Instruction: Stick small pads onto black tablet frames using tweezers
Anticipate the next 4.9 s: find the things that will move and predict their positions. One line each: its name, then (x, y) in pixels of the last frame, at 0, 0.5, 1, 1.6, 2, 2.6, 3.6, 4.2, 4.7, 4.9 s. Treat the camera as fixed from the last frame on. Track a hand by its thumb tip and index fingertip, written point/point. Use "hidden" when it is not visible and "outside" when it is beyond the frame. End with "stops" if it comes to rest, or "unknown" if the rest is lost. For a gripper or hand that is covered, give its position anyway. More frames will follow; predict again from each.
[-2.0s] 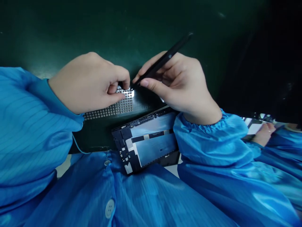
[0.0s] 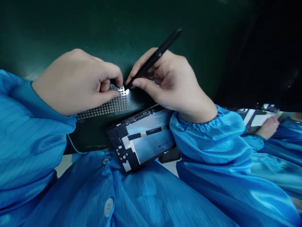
black tweezers: (154, 59) (213, 111) (218, 115) (158, 66) (226, 108) (240, 90) (227, 83) (225, 153) (222, 148) (221, 146)
black tablet frame: (149, 134) (149, 134) (149, 134) (149, 134) (149, 134) (149, 134) (149, 134) (157, 126) (166, 140) (198, 114)
left hand: (120, 91)/(117, 89) (121, 88)/(115, 83) (122, 89)/(116, 85) (120, 89)/(116, 88) (126, 88)/(117, 87) (124, 90)/(117, 85) (131, 98)/(118, 91) (143, 144)/(144, 99) (160, 156)/(157, 125) (176, 147)/(170, 87)
right hand: (127, 83)/(130, 76) (185, 109)/(193, 105) (180, 111)/(193, 103) (129, 86)/(132, 80) (201, 104)/(204, 102) (180, 98)/(185, 91) (200, 96)/(194, 88) (195, 145)/(206, 145) (165, 166)/(177, 147) (199, 128)/(206, 102)

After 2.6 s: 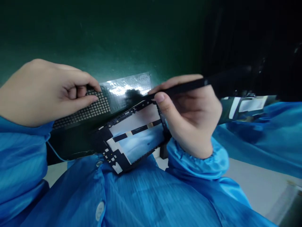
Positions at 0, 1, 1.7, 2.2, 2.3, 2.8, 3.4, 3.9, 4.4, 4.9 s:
black tweezers: (196, 84) (186, 78) (208, 144) (203, 139) (201, 137) hidden hidden (275, 161) (120, 83) (122, 80)
black tablet frame: (138, 131) (138, 131) (143, 125) (154, 138) (172, 109) hidden hidden hidden hidden hidden
black tablet frame: hidden hidden hidden hidden hidden hidden hidden (156, 128) (133, 137) (133, 137)
left hand: (98, 95)/(97, 90) (104, 102)/(98, 96) (127, 144)/(123, 101) (144, 155)/(138, 124) (144, 146)/(127, 89) (16, 47)/outside unknown
right hand: (150, 97)/(153, 90) (164, 93)/(163, 86) (181, 139)/(190, 138) (155, 164)/(164, 143) (176, 122)/(183, 97) unknown

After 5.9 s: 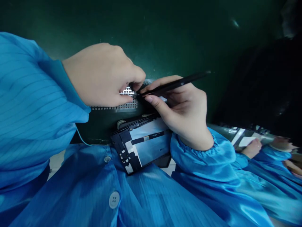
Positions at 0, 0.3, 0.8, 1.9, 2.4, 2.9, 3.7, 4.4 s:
black tweezers: (175, 84) (175, 82) (187, 132) (175, 86) (227, 114) (243, 113) (197, 79) (231, 120)
left hand: (127, 93)/(122, 88) (126, 92)/(124, 90) (125, 94)/(128, 88) (130, 92)/(126, 90) (140, 92)/(129, 83) (133, 93)/(130, 85) (143, 89)/(129, 88) (137, 95)/(131, 77)
right hand: (145, 98)/(147, 91) (142, 100)/(146, 92) (159, 127)/(169, 121) (143, 100)/(146, 94) (192, 110)/(200, 107) (181, 110)/(191, 102) (159, 99)/(160, 93) (185, 111)/(191, 104)

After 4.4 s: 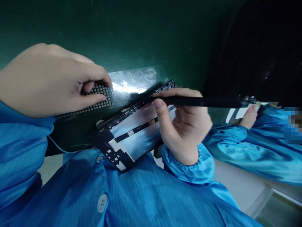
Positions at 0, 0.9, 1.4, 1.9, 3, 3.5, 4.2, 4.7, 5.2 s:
black tweezers: (197, 102) (210, 85) (208, 137) (206, 151) hidden hidden hidden hidden outside
black tablet frame: (139, 127) (139, 127) (155, 130) (189, 137) hidden hidden hidden hidden hidden
right hand: (156, 101)/(158, 93) (170, 98)/(171, 96) (183, 133)/(190, 131) (182, 148)/(182, 152) unknown

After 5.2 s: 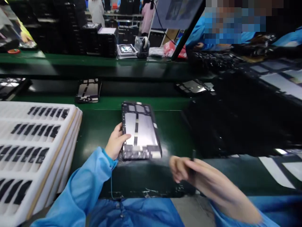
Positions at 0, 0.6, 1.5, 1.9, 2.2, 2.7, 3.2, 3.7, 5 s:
black tweezers: (193, 165) (150, 145) (137, 141) (151, 162) (154, 173) (136, 141) (137, 140) (159, 171) (153, 144)
black tablet frame: (140, 131) (157, 186) stops
left hand: (133, 129)/(133, 126) (126, 151)/(126, 151) (126, 154)/(125, 154) (126, 152)/(125, 152) (127, 151)/(124, 151) (130, 150)/(125, 153) (129, 151)/(126, 154) (130, 151)/(128, 154) (130, 151)/(128, 153)
right hand: (181, 157)/(183, 176) (141, 152)/(140, 148) (129, 149)/(131, 147) (144, 165)/(143, 163) (145, 174)/(143, 171) (130, 150)/(132, 147) (130, 150)/(132, 147) (149, 173)/(149, 168) (145, 150)/(145, 148)

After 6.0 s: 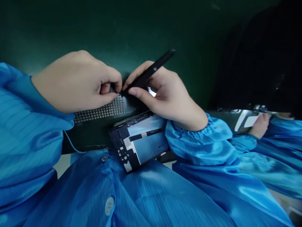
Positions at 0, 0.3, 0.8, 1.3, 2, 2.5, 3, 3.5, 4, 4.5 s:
black tweezers: (149, 72) (149, 73) (219, 114) (219, 114) (150, 79) (223, 138) (219, 153) (185, 165) outside hidden
black tablet frame: (147, 137) (147, 137) (147, 137) (147, 137) (147, 137) (167, 132) (161, 130) (168, 135) outside outside
left hand: (119, 90)/(112, 95) (117, 91)/(111, 95) (119, 88)/(107, 86) unknown
right hand: (126, 94)/(130, 86) (124, 94)/(126, 88) (195, 108)/(199, 105) (176, 108)/(181, 102) (124, 99)/(127, 92) (206, 135)/(205, 135) (196, 145)/(202, 144) (175, 159)/(176, 159) outside unknown

